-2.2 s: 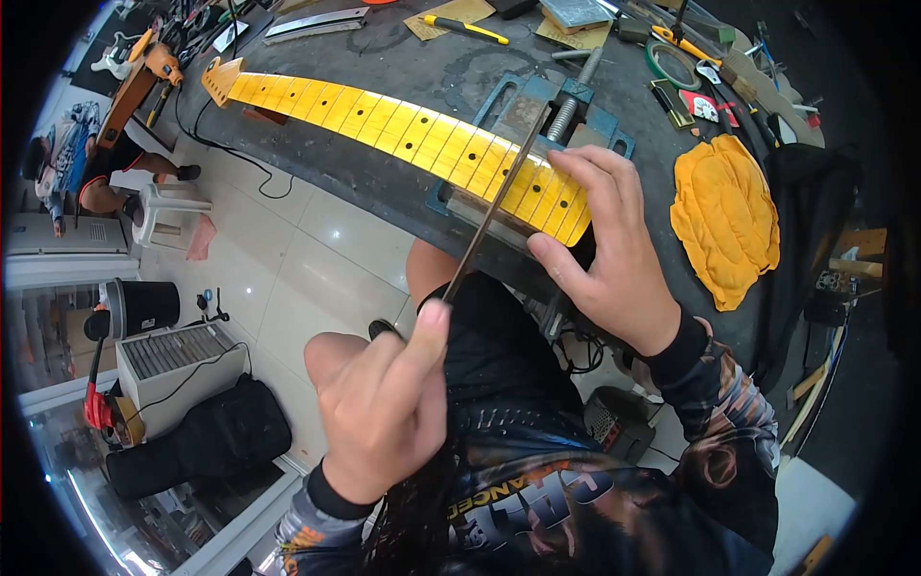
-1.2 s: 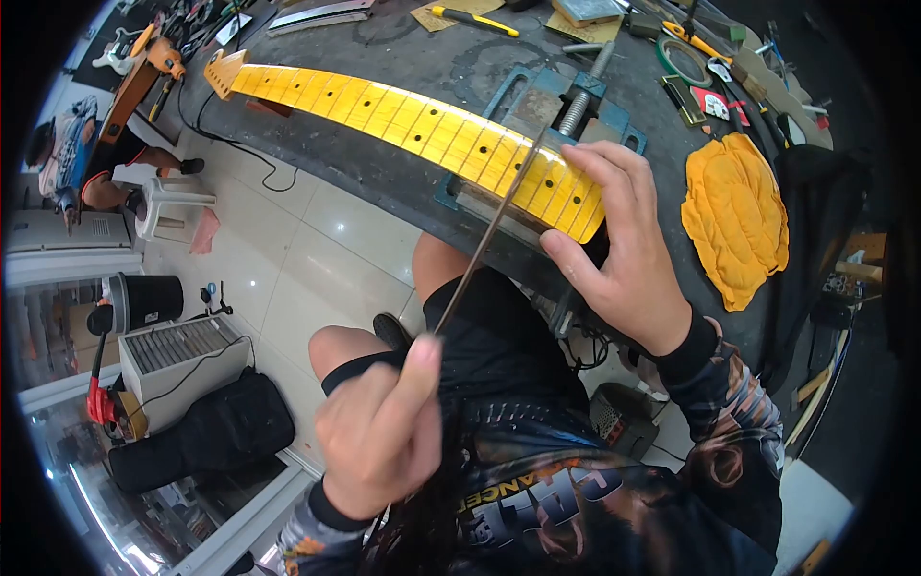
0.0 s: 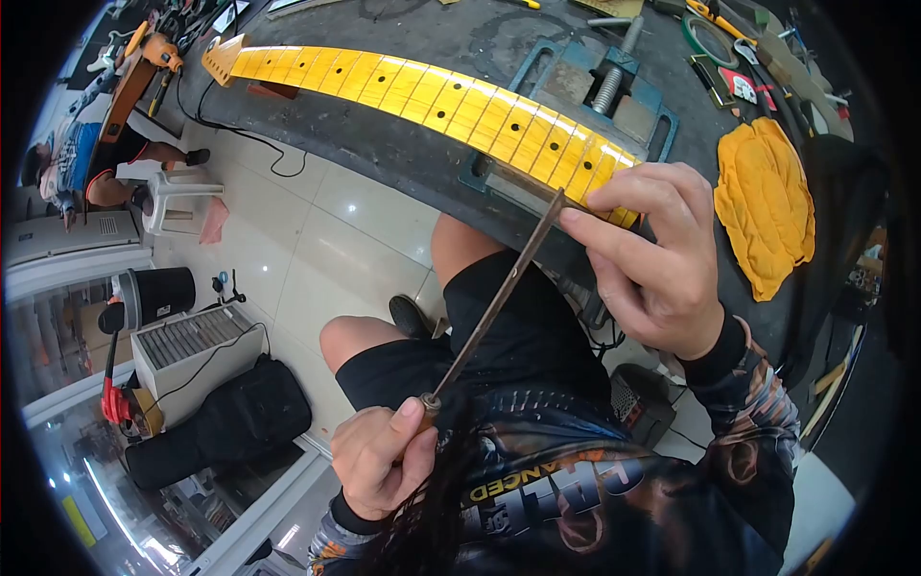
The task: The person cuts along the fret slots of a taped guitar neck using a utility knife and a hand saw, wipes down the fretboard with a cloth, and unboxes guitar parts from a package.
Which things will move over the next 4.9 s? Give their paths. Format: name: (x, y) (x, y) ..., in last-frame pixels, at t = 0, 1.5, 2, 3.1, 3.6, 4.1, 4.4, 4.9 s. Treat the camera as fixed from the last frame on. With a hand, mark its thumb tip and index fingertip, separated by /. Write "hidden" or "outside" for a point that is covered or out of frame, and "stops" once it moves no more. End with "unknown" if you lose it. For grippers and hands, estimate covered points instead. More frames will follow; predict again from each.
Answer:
hand saw with wooden handle: (488, 317) (509, 280) (515, 278) (492, 287) (507, 262) (511, 271) (500, 304) (530, 268)
left hand: (434, 423)/(416, 400) (453, 396)/(453, 368) (453, 391)/(462, 357) (425, 399)/(426, 371) (434, 385)/(436, 347) (444, 393)/(451, 357) (442, 425)/(449, 400) (460, 399)/(488, 367)
right hand: (612, 249)/(579, 220) (620, 244)/(589, 216) (621, 246)/(592, 214) (623, 240)/(591, 206) stops

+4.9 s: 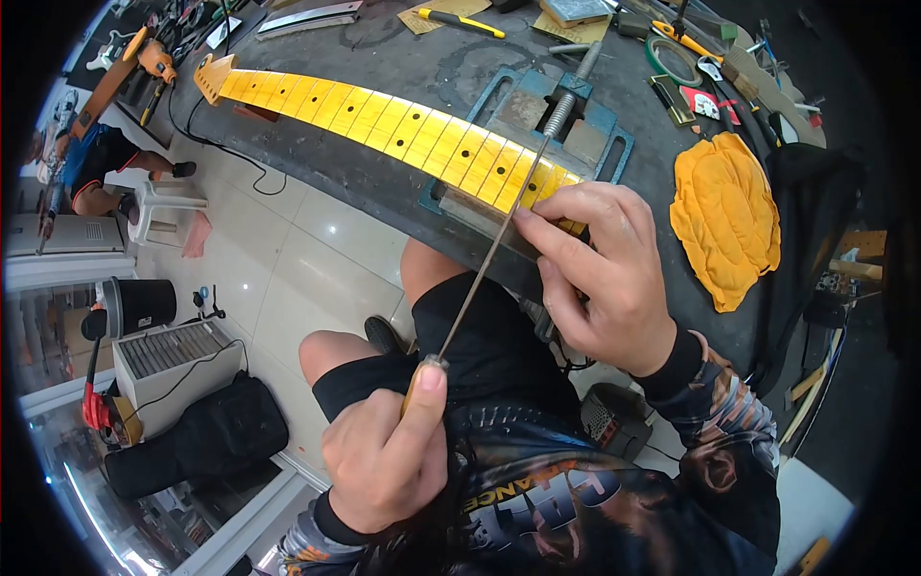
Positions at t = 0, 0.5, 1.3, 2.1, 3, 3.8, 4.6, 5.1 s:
hand saw with wooden handle: (476, 282) (463, 302) (465, 275) (457, 295) (422, 359) (461, 388) (328, 282) (455, 338)
left hand: (414, 405)/(434, 371) (402, 418)/(418, 387) (402, 398)/(399, 366) (402, 406)/(403, 371) (380, 455)/(363, 435) (379, 469)/(354, 437) (300, 420)/(273, 374) (404, 441)/(395, 425)
right hand: (559, 263)/(528, 223) (559, 265)/(531, 223) (556, 264)/(528, 225) (556, 264)/(530, 225) (562, 252)/(533, 228) (539, 302)/(552, 314) (558, 294)/(522, 272) (573, 284)/(532, 249)

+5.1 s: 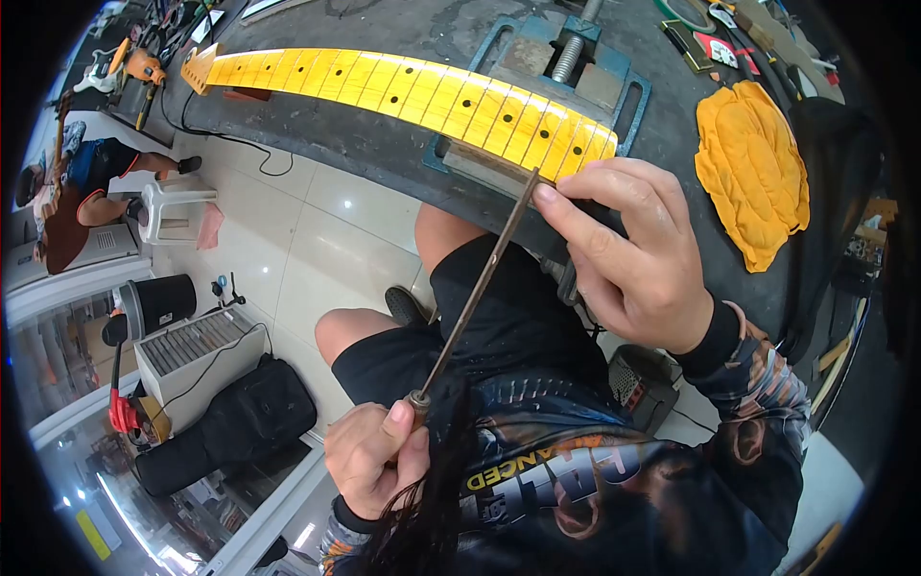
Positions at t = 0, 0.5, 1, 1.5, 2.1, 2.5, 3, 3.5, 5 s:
hand saw with wooden handle: (471, 305) (468, 301) (475, 291) (480, 274) (500, 251) (474, 297) (481, 286) (484, 295) (471, 303)
left hand: (421, 420)/(409, 404) (423, 416)/(407, 402) (427, 410)/(415, 389) (427, 399)/(425, 372) (434, 398)/(440, 365) (429, 422)/(422, 402) (421, 419)/(423, 396) (438, 424)/(425, 391) (423, 423)/(414, 388)

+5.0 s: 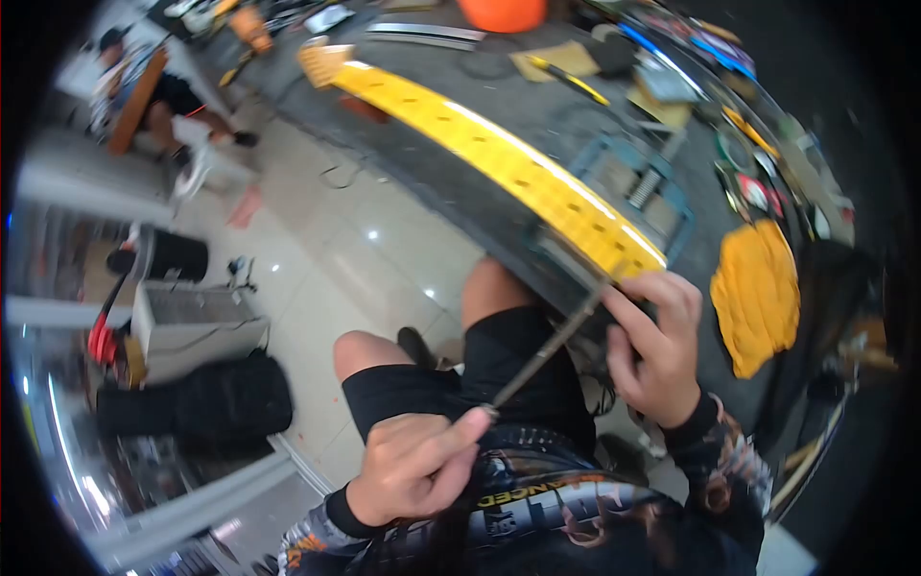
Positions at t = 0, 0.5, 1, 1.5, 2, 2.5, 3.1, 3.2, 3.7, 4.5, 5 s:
hand saw with wooden handle: (544, 356) (563, 328) (564, 329) (560, 329) (572, 313) (543, 338) (579, 315) (551, 340) (515, 378) (526, 362) (546, 349)
left hand: (472, 442)/(493, 408) (477, 427)/(497, 403) (481, 423)/(513, 398) (480, 423)/(504, 400) (485, 411)/(511, 383) (466, 423)/(486, 399) (500, 407)/(527, 380) (486, 421)/(507, 400) (456, 454)/(460, 437) (468, 447)/(464, 428) (484, 437)/(485, 414)

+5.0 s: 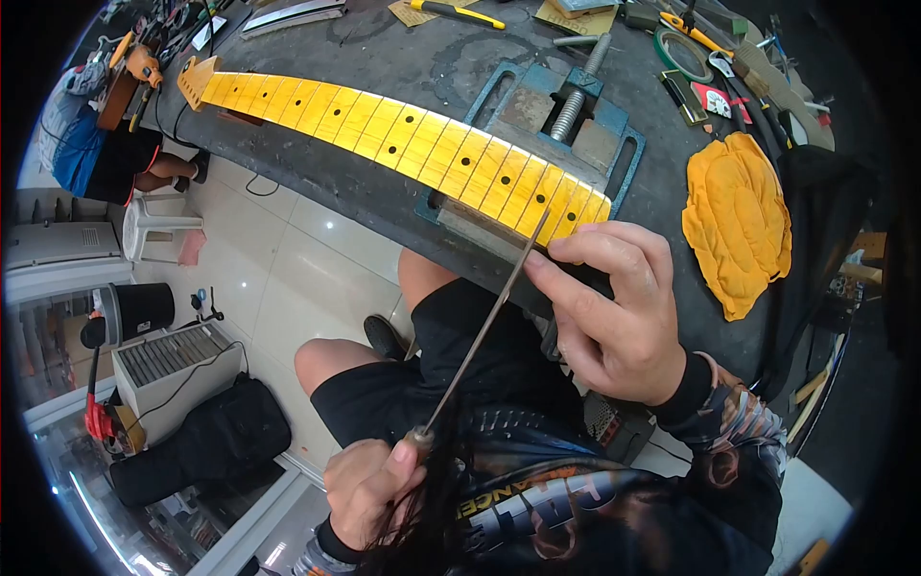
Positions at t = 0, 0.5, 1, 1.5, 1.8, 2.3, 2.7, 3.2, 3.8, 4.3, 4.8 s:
hand saw with wooden handle: (475, 344) (499, 308) (469, 334) (501, 275) (504, 276) (487, 328) (478, 330) (441, 383) (469, 366) (470, 363) (494, 337)
left hand: (427, 457)/(405, 446) (434, 440)/(430, 418) (407, 447)/(412, 427) (416, 432)/(411, 400) (421, 426)/(422, 394) (428, 450)/(430, 427) (411, 451)/(421, 430) (394, 480)/(386, 473) (419, 475)/(401, 464) (419, 469)/(405, 460) (428, 456)/(430, 440)
right hand: (576, 311)/(535, 268) (582, 310)/(542, 267) (582, 310)/(543, 267) (579, 311)/(540, 266) (579, 312)/(542, 266) (579, 310)/(541, 265) (580, 311)/(542, 265) (582, 305)/(546, 273) (585, 307)/(551, 272) stops

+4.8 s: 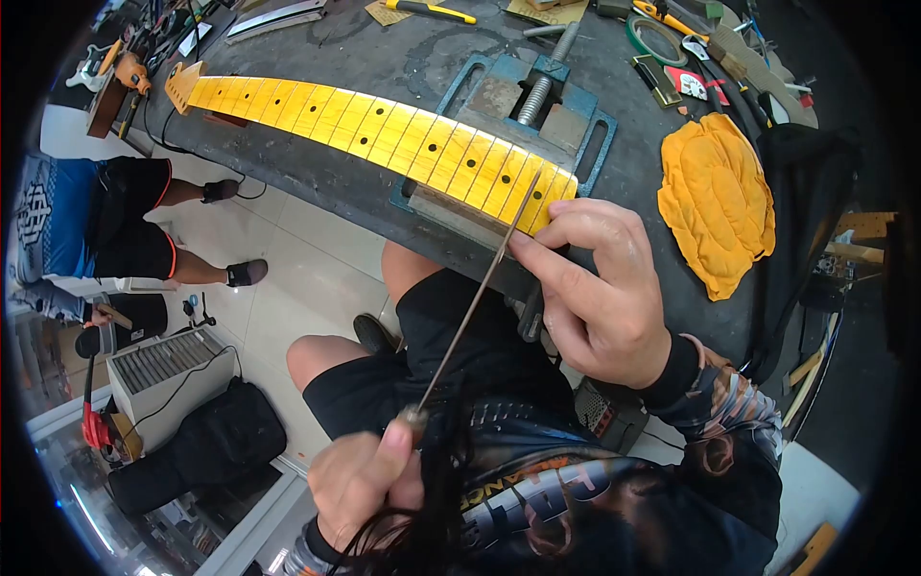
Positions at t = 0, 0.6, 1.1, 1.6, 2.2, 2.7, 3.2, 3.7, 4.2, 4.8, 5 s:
hand saw with wooden handle: (466, 317) (456, 315) (449, 322) (477, 280) (450, 338) (478, 297) (465, 317) (478, 280) (448, 342) stops
left hand: (407, 440)/(402, 418) (396, 439)/(393, 418) (392, 457)/(379, 427) (401, 424)/(403, 391) (399, 459)/(397, 442) (419, 431)/(420, 412) (409, 432)/(419, 413) (420, 409)/(430, 383) (398, 457)/(394, 443) (399, 465)/(386, 452) (399, 463)/(386, 450)

